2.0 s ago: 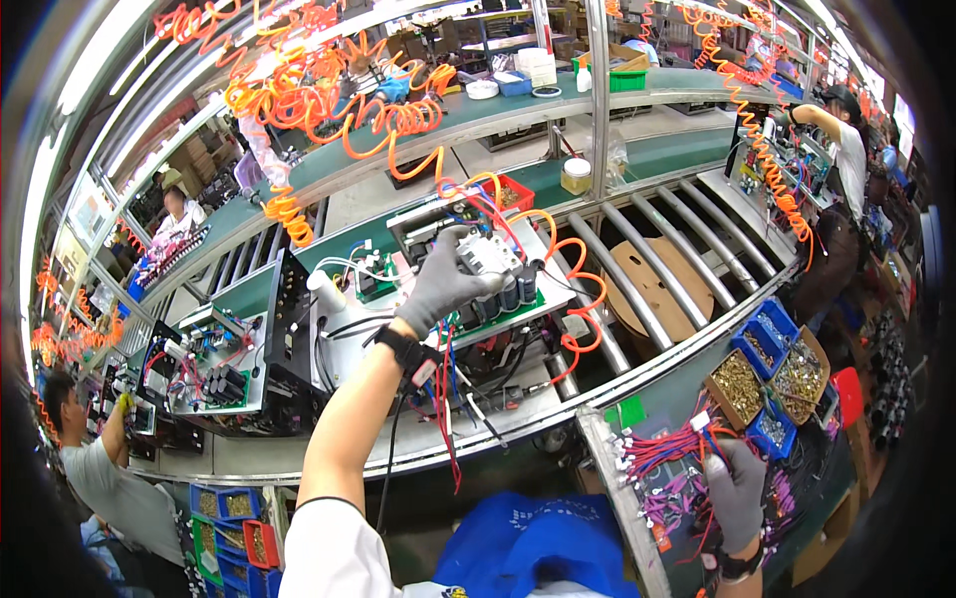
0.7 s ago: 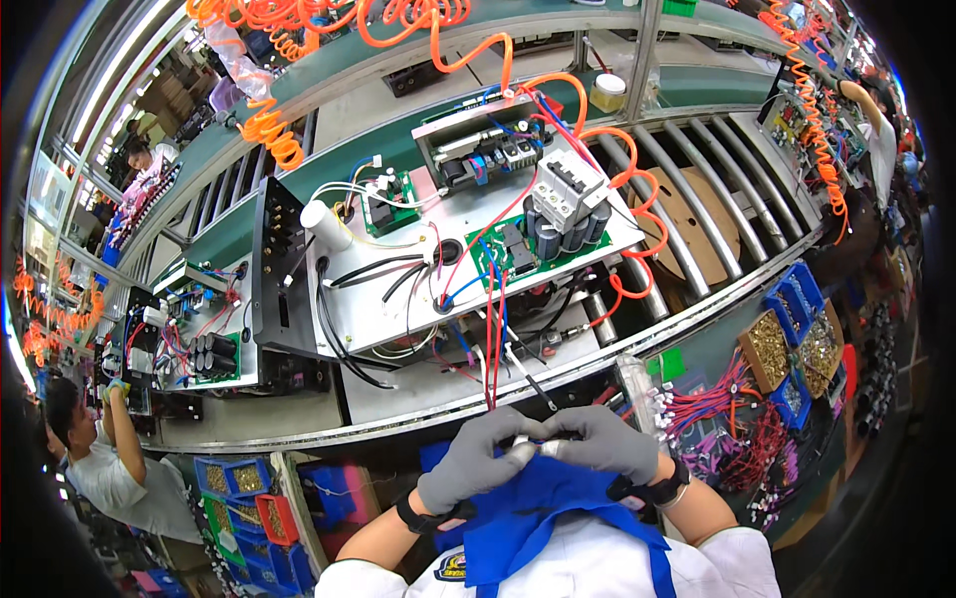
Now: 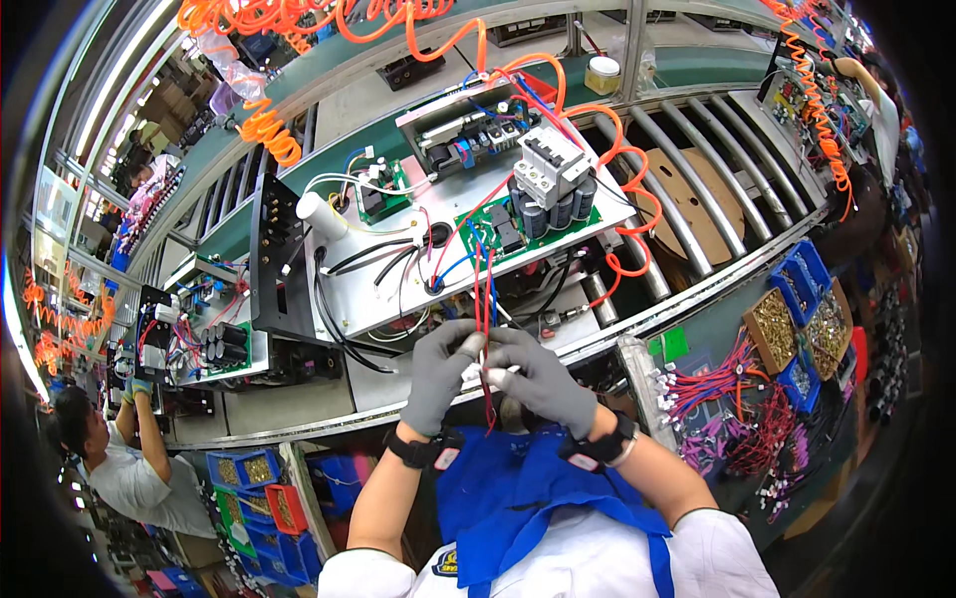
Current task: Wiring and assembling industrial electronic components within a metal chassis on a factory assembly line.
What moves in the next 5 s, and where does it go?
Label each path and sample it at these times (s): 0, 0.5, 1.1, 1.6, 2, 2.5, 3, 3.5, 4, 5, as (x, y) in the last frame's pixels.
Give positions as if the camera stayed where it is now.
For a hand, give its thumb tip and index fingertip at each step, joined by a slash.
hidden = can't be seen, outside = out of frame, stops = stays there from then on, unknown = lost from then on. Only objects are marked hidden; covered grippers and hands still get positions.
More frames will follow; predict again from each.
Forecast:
thin wire harness with white connector: (481, 366) (498, 377) (783, 462) (608, 457) hidden hidden hidden hidden hidden hidden
thick red wire: (488, 306) (488, 306) (529, 343) (510, 370) (477, 374) (466, 378) (463, 377) (466, 380) (478, 372) (500, 352)
left hand: (480, 338)/(478, 326) (491, 344)/(488, 310) (637, 385)/(643, 389) (583, 400)/(585, 406) (577, 406)/(580, 414) (570, 396)/(572, 403) (564, 394)/(566, 397) (577, 406)/(579, 407) (587, 427)/(595, 433) (573, 429)/(576, 424)
right hand: (492, 377)/(487, 366) (504, 375)/(497, 371) (702, 455)/(705, 448) (642, 409)/(638, 395) (606, 410)/(603, 400) (606, 411)/(605, 398) (620, 424)/(606, 404) (611, 419)/(605, 404) (607, 414)/(607, 398) (590, 441)/(576, 412)

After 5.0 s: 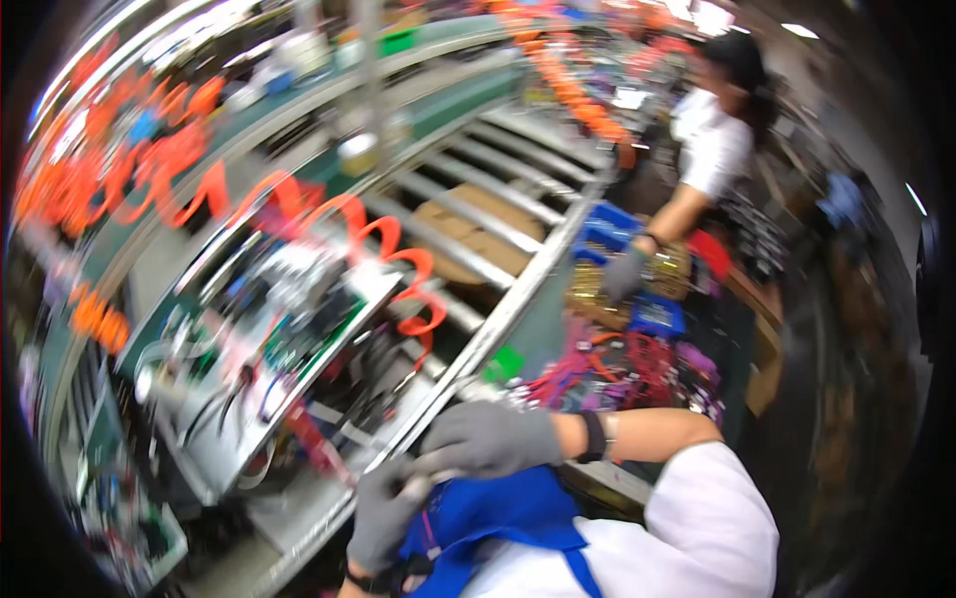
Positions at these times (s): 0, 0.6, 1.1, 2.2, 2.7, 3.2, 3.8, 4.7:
thin wire harness with white connector: hidden (438, 500) (413, 532) (419, 551) (421, 544) (447, 531) (415, 546) (371, 448)
thick red wire: (321, 448) (322, 439) (310, 446) (306, 439) (308, 449) (333, 476) (313, 489) (303, 433)
thick blue wire: (308, 407) (308, 407) (308, 407) (308, 407) (308, 407) (308, 407) (308, 407) (332, 414)
left hand: (427, 481)/(432, 476) (424, 455)/(429, 467) (424, 459)/(429, 461) (362, 463)/(381, 481) (373, 487)/(372, 486) (447, 504)/(444, 503) (414, 513)/(411, 501) (351, 474)/(360, 452)
right hand: (445, 485)/(415, 468) (441, 456)/(428, 439) (446, 448)/(430, 435) (414, 501)/(397, 501) (425, 500)/(410, 492) (455, 484)/(441, 471) (436, 491)/(422, 485) (311, 390)/(300, 369)

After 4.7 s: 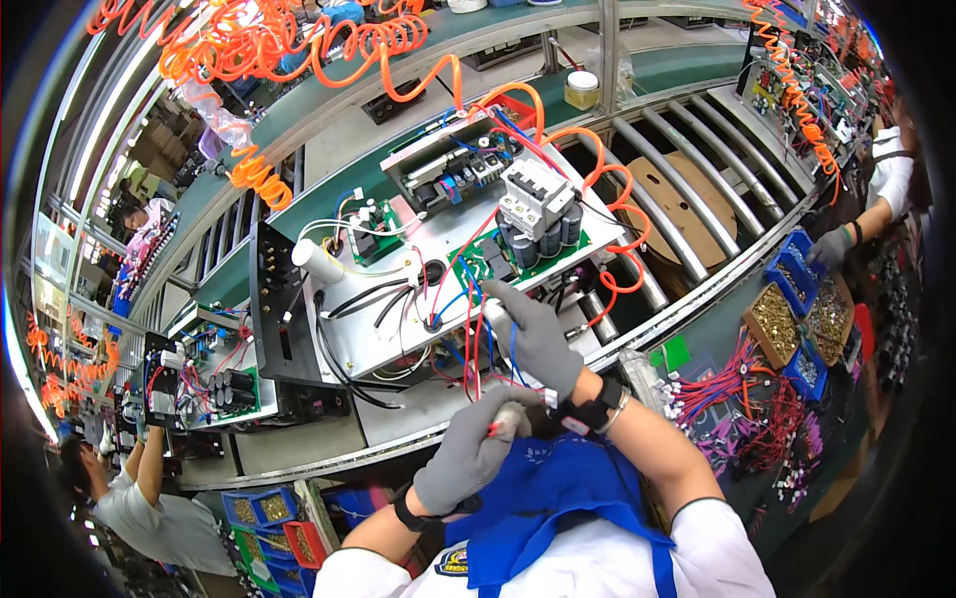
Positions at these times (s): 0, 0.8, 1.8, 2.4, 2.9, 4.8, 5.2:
thin wire harness with white connector: (544, 398) (507, 382) (626, 483) (610, 467) (535, 508) (568, 483) (559, 481)
thick red wire: (478, 359) (461, 345) (475, 370) (473, 364) stops
thick blue wire: (512, 347) (466, 309) (520, 356) (473, 363) (468, 370) stops
left hand: (511, 417)/(529, 398) (475, 395)/(481, 371) (580, 420)/(593, 402) (591, 393)/(593, 401) (570, 412)/(568, 415) (574, 425)/(574, 416) (568, 420)/(568, 412)
right hand: (495, 314)/(490, 288) (481, 295)/(483, 322) (660, 431)/(660, 407) (616, 443)/(614, 428) (599, 435)/(604, 429) (594, 431)/(594, 398) (594, 417)/(589, 387)

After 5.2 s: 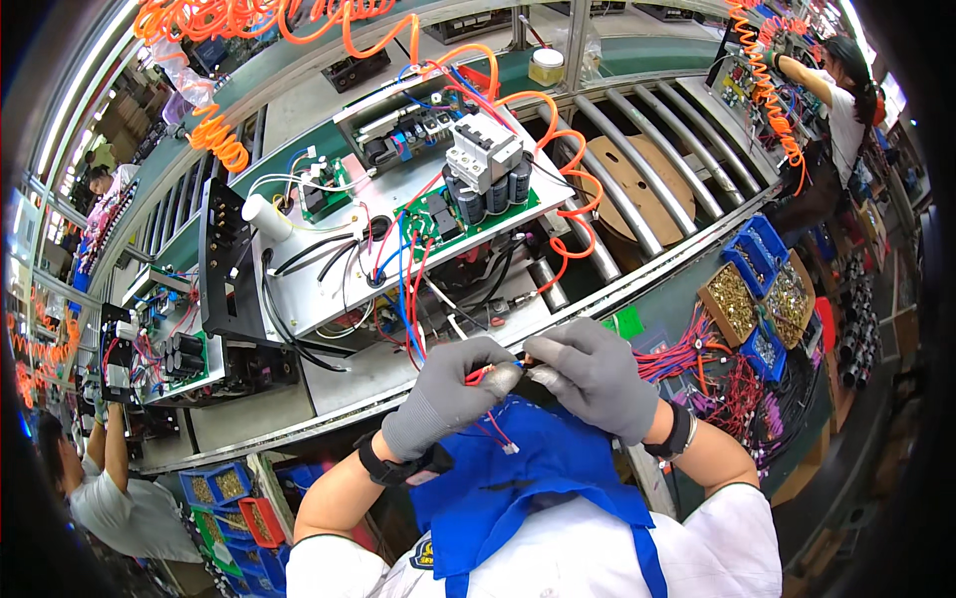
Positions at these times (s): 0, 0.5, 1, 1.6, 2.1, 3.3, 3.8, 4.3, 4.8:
thin wire harness with white connector: (505, 441) (513, 440) (511, 439) (489, 427) (437, 406) (577, 428) (540, 474) (543, 451) (528, 432)
thick red wire: (415, 314) (417, 309) (418, 303) (415, 292) (403, 315) (414, 295) (397, 319) (412, 307) (403, 319)
thick blue wire: (403, 311) (405, 305) (409, 300) (399, 292) (373, 281) (394, 307) (402, 319) (414, 312) (407, 319)
thick red wire: (408, 332) (408, 332) (408, 332) (408, 332) (407, 365) (415, 305) (391, 324) (404, 318) (387, 328)
left hand: (513, 377)/(512, 370) (511, 375)/(512, 374) (513, 362)/(513, 375) (482, 350)/(488, 370) (341, 325)/(368, 346) (519, 384)/(525, 374) (540, 391)/(522, 407) (544, 368)/(538, 389) (527, 373)/(527, 386)
right hand: (539, 372)/(533, 341) (541, 365)/(532, 352) (542, 356)/(538, 342) (508, 337)/(496, 340) (447, 386)/(440, 370) (625, 393)/(623, 380) (547, 411)/(560, 395) (540, 428)/(537, 412) (526, 420)/(521, 406)

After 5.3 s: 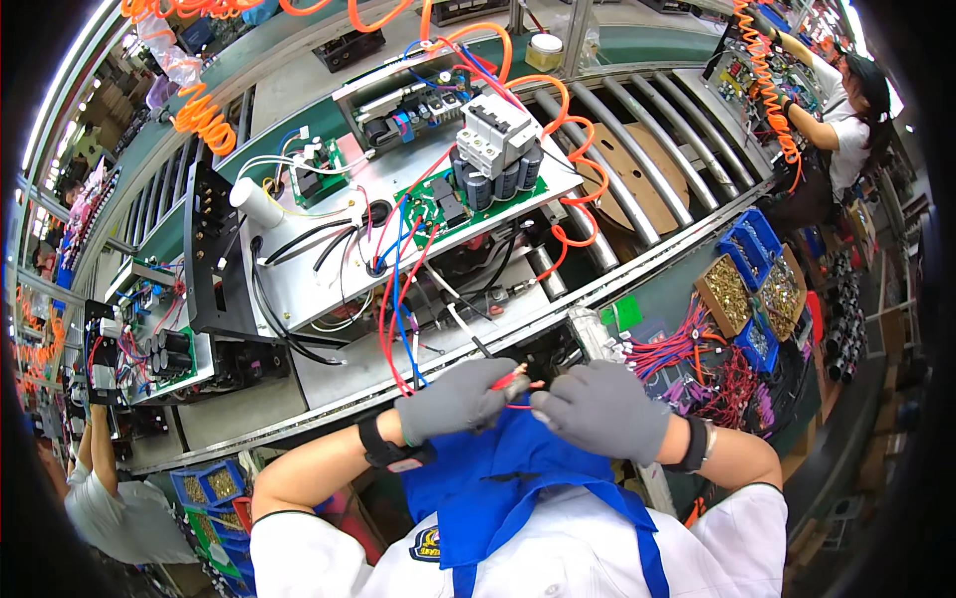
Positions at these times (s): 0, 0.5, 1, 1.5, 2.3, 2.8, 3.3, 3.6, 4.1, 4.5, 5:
thin wire harness with white connector: (523, 408) (533, 402) (524, 404) (531, 405) (525, 396) (513, 411) (502, 426) (495, 434) (491, 439) (463, 433) (433, 425)
thick red wire: (391, 329) (398, 326) (399, 321) (409, 311) (414, 302) (398, 312) (396, 316) (407, 302) (407, 298) (388, 310) (396, 299)
thick blue wire: (399, 317) (401, 314) (398, 314) (406, 308) (411, 301) (389, 308) (388, 316) (398, 302) (396, 296) (379, 303) (374, 302)
thick red wire: (382, 326) (389, 317) (389, 317) (400, 314) (407, 303) (391, 312) (391, 327) (400, 331) (399, 317) (382, 296) (373, 292)
left hand: (522, 390)/(513, 398) (527, 403)/(519, 393) (525, 402)/(515, 408) (530, 400)/(528, 395) (538, 414)/(534, 407) (530, 406)/(530, 380) (522, 410)/(524, 391) (513, 389)/(509, 382) (503, 376)/(501, 371) (490, 378)/(483, 376) (462, 379)/(458, 377)
right hand: (548, 413)/(542, 402) (574, 395)/(562, 380) (557, 382)/(550, 372) (559, 389)/(548, 385) (555, 394)/(547, 396) (554, 398)/(546, 401) (542, 387)/(532, 386) (543, 384)/(536, 354) (535, 376)/(522, 361) (510, 362)/(504, 381) (482, 366)/(476, 354)

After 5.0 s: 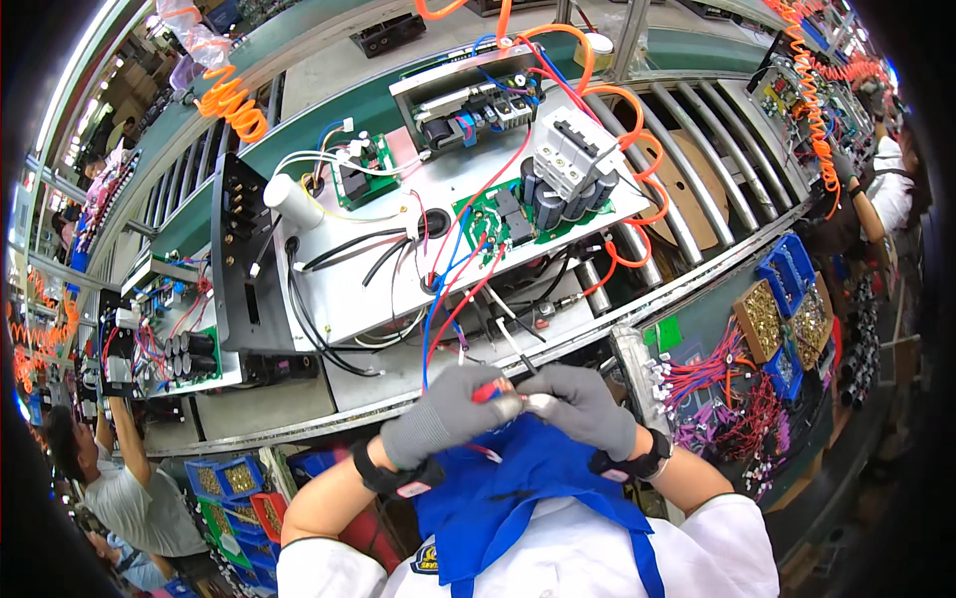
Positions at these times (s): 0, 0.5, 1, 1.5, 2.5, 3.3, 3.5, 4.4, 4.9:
thin wire harness with white connector: (484, 451) (509, 416) (537, 374) (565, 327) (541, 305) hidden hidden (546, 301) (561, 322)
pneumatic screwdriver: (526, 314) (538, 322) (567, 318) (758, 256) (654, 13) (649, 14) (646, 13) (630, 5) (630, 9)
thick red wire: (451, 318) (455, 311) (458, 300) (453, 299) (450, 275) (464, 272) (465, 272) (560, 206) (560, 206)
thick blue wire: (427, 321) (427, 323) (423, 312) (420, 301) (414, 297) (436, 286) (435, 286) (449, 286) (430, 300)
thick red wire: (433, 317) (446, 306) (447, 297) (439, 295) (440, 284) (452, 279) (452, 279) (508, 191) (516, 205)
left hand: (519, 408)/(511, 403) (496, 425)/(507, 402) (516, 377)/(527, 360) (541, 253)/(546, 237) (559, 216)/(530, 169) (586, 209)/(548, 177) (589, 206)/(546, 170) (512, 202)/(505, 177) (531, 198)/(528, 197)
right hand: (538, 394)/(530, 379) (517, 328)/(510, 324) (540, 323)/(544, 326) (767, 240)/(753, 233) outside outside outside outside outside

